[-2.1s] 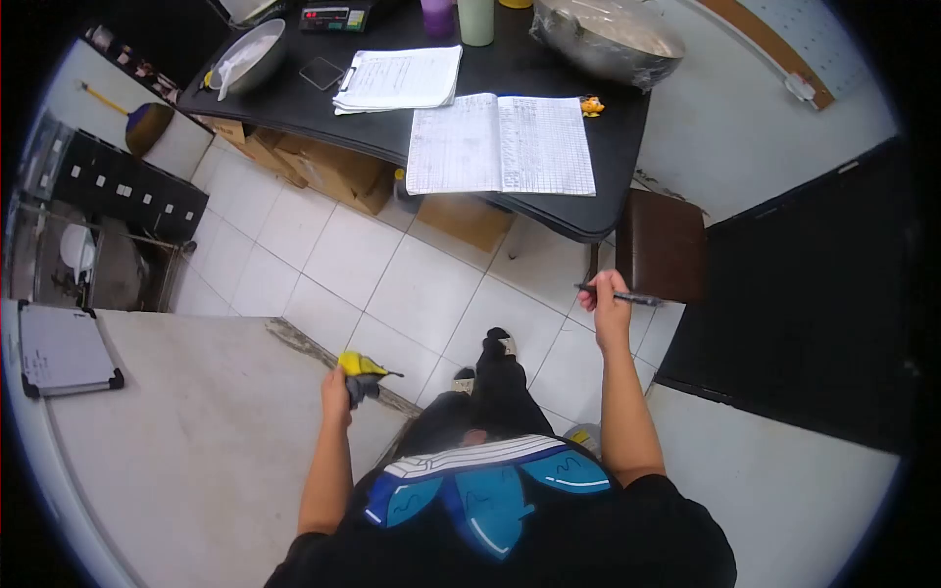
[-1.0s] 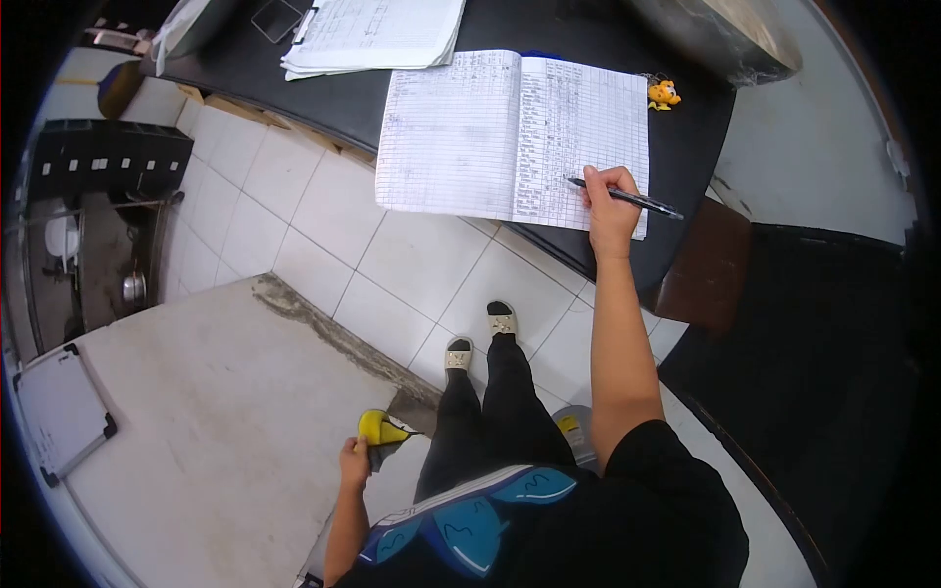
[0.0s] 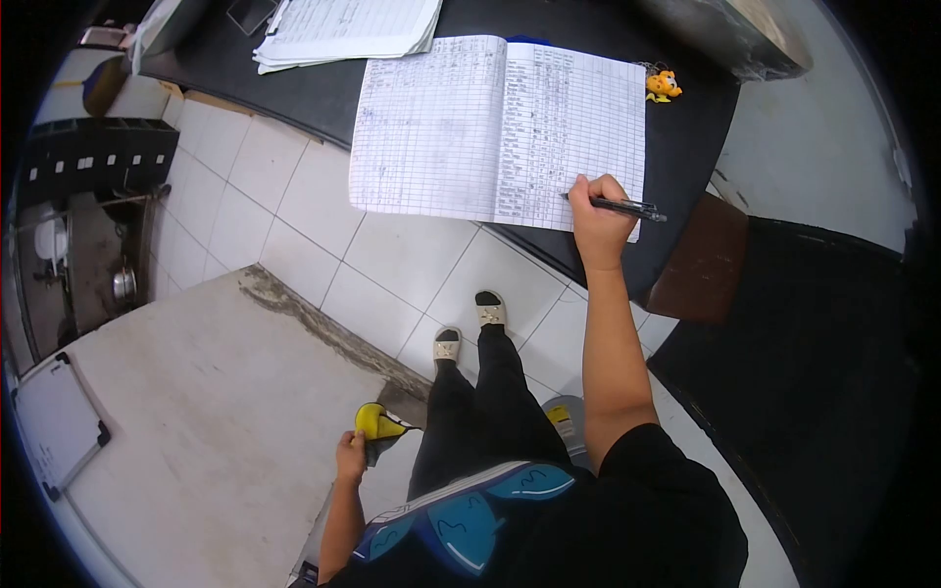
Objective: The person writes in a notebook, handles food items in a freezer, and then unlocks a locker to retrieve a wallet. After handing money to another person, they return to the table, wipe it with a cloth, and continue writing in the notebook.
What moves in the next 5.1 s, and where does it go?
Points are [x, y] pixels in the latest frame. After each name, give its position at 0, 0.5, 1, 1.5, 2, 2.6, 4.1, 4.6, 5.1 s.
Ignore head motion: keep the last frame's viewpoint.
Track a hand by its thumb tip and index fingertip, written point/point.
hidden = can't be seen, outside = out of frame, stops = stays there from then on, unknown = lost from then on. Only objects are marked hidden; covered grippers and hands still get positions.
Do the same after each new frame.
black pen: [615, 206] [615, 208] [615, 205] [617, 209] [621, 213] [596, 281] outside outside outside
yellow and gray cloth: [376, 428] [381, 426] [388, 432] [390, 432] [387, 433] [387, 483] outside outside outside
left hand: [361, 431]/[363, 436] [364, 431]/[366, 436] [372, 438]/[373, 444] [373, 437]/[374, 442] [371, 439]/[375, 445] [397, 497]/[390, 493] outside outside outside
right hand: [578, 182]/[591, 203] [578, 183]/[591, 205] [578, 182]/[590, 202] [579, 184]/[591, 206] [593, 176]/[594, 179] [554, 249]/[551, 256] outside outside outside

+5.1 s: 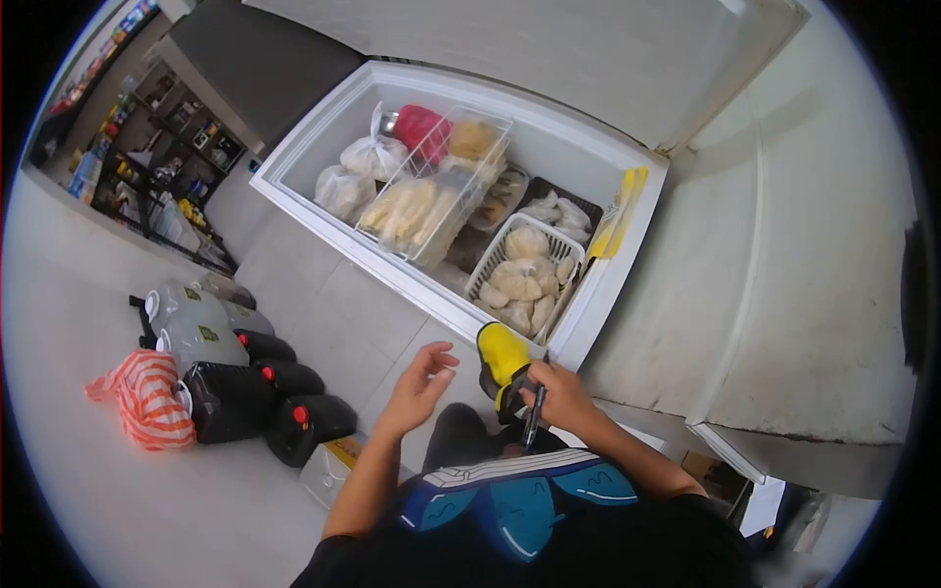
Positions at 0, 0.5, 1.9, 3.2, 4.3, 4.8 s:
black pen: [535, 409] [565, 363] [561, 349] stops
yellow and gray cloth: [507, 367] [551, 334] [557, 327] [559, 331] [569, 335] [559, 328]
clear bag of pale frozen pieces: [523, 278] [523, 278] [518, 282] [532, 267] [539, 273] [552, 264]
left hand: [448, 373]/[449, 348] [428, 243]/[433, 238] [529, 272]/[535, 251] [506, 313]/[520, 301] [547, 294]/[539, 278] [542, 258]/[541, 258]
right hand: [526, 393]/[536, 382] [568, 356]/[579, 350] [568, 338]/[576, 344] [566, 348]/[577, 347] [564, 351]/[577, 347] [568, 342]/[578, 343]

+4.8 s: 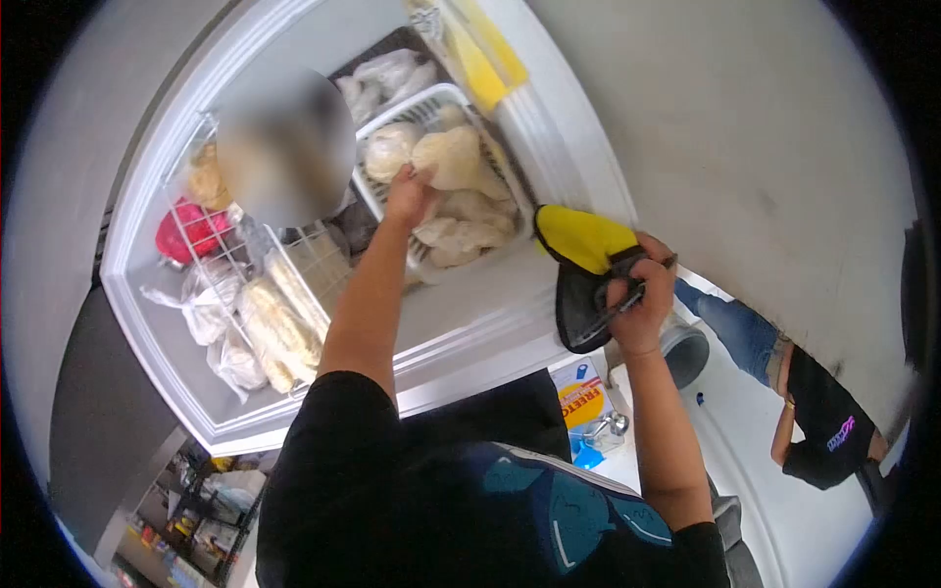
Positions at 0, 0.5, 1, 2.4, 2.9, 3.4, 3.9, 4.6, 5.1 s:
black pen: [626, 300] [621, 315] [628, 294] [627, 290] [628, 291] [612, 280] [602, 460] [659, 449] [744, 437]
yellow and gray cloth: [588, 270] [583, 282] [589, 264] [588, 257] [590, 264] [612, 262] [578, 378] [609, 410] [733, 402]
clear bag of pale frozen pieces: [450, 157] [431, 180] [437, 164] [442, 161] [438, 168] stops
left hand: [433, 165]/[430, 162] [385, 183]/[378, 174] [440, 182]/[418, 168] [444, 182]/[427, 177] [467, 212]/[443, 194] [473, 270]/[468, 252] [577, 348]/[576, 314] [601, 361]/[591, 354] [730, 383]/[712, 368]
right hand: [616, 274]/[635, 271] [611, 286]/[631, 285] [617, 266]/[638, 265] [614, 260]/[637, 257] [625, 268]/[637, 258] [621, 262]/[634, 249] [589, 455]/[627, 436] [634, 469]/[653, 446] [739, 444]/[752, 421]

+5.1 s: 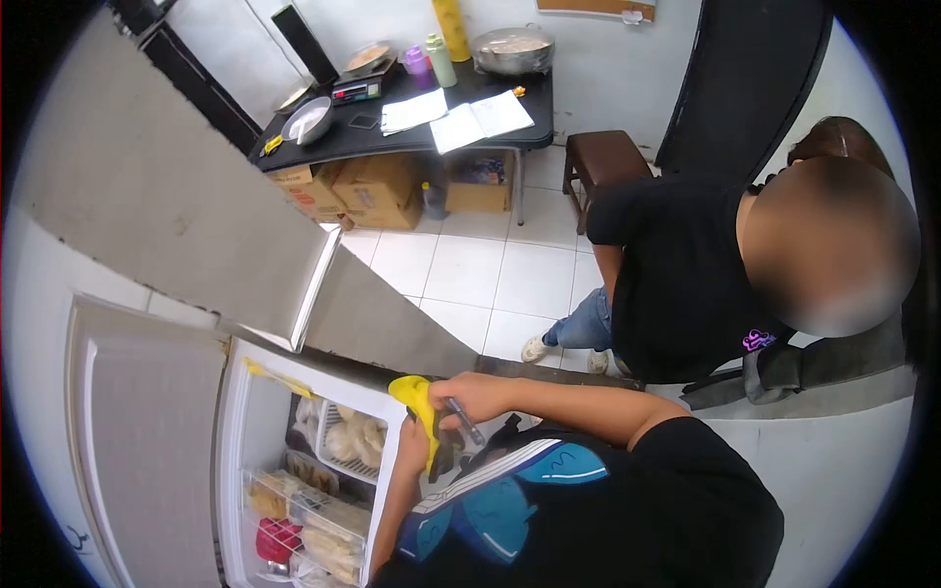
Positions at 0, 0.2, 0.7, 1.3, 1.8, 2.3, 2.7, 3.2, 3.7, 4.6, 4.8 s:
black pen: [463, 417] [486, 403] [501, 390] [574, 423] [594, 444] [581, 442] [582, 442] [591, 417] [650, 355] [638, 290] [607, 254]
yellow and gray cloth: [423, 416] [441, 395] [463, 353] [430, 345] [422, 367] [417, 369] [426, 366] [439, 350] [468, 370] [483, 292] [463, 276]
left hand: [421, 409]/[430, 410] [442, 393]/[444, 384] [471, 351]/[480, 344] [424, 320]/[440, 329] [416, 334]/[435, 356] [415, 339]/[430, 355] [417, 336]/[431, 350] [426, 319]/[435, 335] [469, 344]/[457, 359] [483, 271]/[472, 285] [463, 258]/[455, 274]
right hand: [448, 427]/[444, 408] [469, 406]/[466, 385] [481, 385]/[487, 361] [564, 420]/[571, 419] [591, 448]/[599, 444] [579, 443]/[587, 439] [582, 444]/[586, 440] [591, 419]/[594, 417] [652, 356]/[652, 352] [638, 292]/[640, 290] [603, 253]/[607, 253]

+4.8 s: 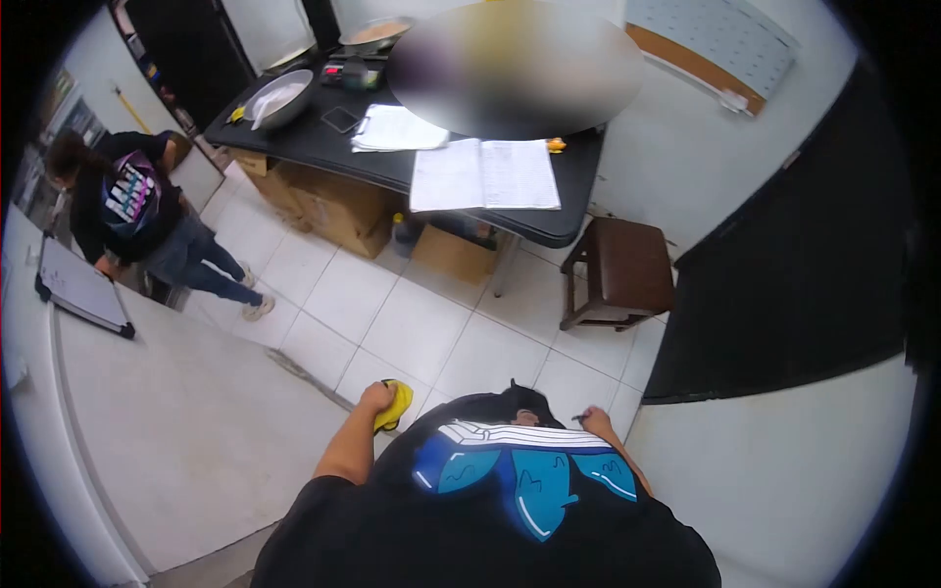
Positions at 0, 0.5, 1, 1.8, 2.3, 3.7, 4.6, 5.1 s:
black pen: [582, 417] [565, 264] [560, 187] [562, 193] [564, 194] [494, 176] stops
yellow and gray cloth: [391, 404] [390, 391] [411, 367] [407, 359] [393, 354] [421, 410] [299, 384] [246, 316]
left hand: [396, 384]/[383, 394] [386, 374]/[381, 389] [397, 346]/[395, 370] [397, 347]/[401, 374] [381, 341]/[378, 373] [409, 397]/[410, 422] [287, 368]/[293, 390] [239, 314]/[239, 332]
right hand: [579, 417]/[583, 417] [564, 245]/[569, 244] [561, 176]/[562, 169] [561, 174]/[563, 169] [563, 173]/[565, 168] [479, 225]/[464, 224] [411, 254]/[418, 256] [294, 201]/[298, 204]

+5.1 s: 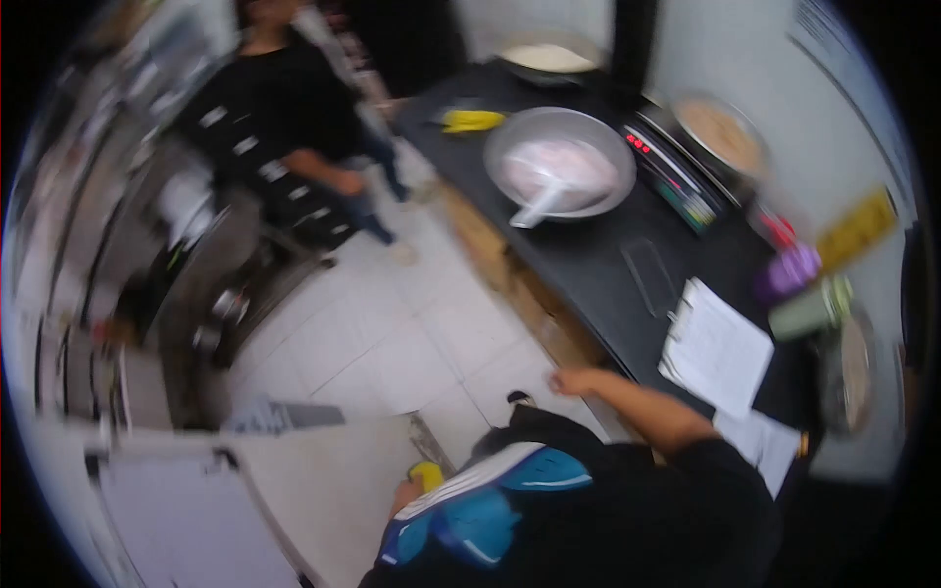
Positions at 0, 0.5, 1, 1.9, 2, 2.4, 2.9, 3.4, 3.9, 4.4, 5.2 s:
yellow and gray cloth: [425, 476] [457, 414] [490, 346] [593, 251] [593, 251] [593, 251] [593, 251] hidden hidden hidden hidden
keys with orange toy keychain: [803, 442] [803, 442] [803, 442] [811, 487] [807, 489] [763, 289] [374, 123] [340, 88] [383, 64] [378, 43] [414, 25]
left hand: [419, 479]/[411, 489] [406, 357]/[393, 363] [500, 339]/[476, 344] [497, 373]/[490, 363] [472, 381]/[465, 374] [365, 357]/[363, 362] [339, 331]/[341, 338] [303, 261]/[305, 268] [334, 130]/[337, 135] [364, 40]/[371, 41] [405, 24]/[409, 24]
right hand: [550, 388]/[549, 385] [611, 374]/[614, 367] [782, 456]/[787, 456] [808, 483]/[812, 491] [814, 491]/[815, 484] [775, 297]/[777, 272] [360, 122]/[360, 112] [330, 85]/[333, 80] [375, 58]/[379, 55] [378, 30]/[381, 30] [407, 22]/[409, 21]

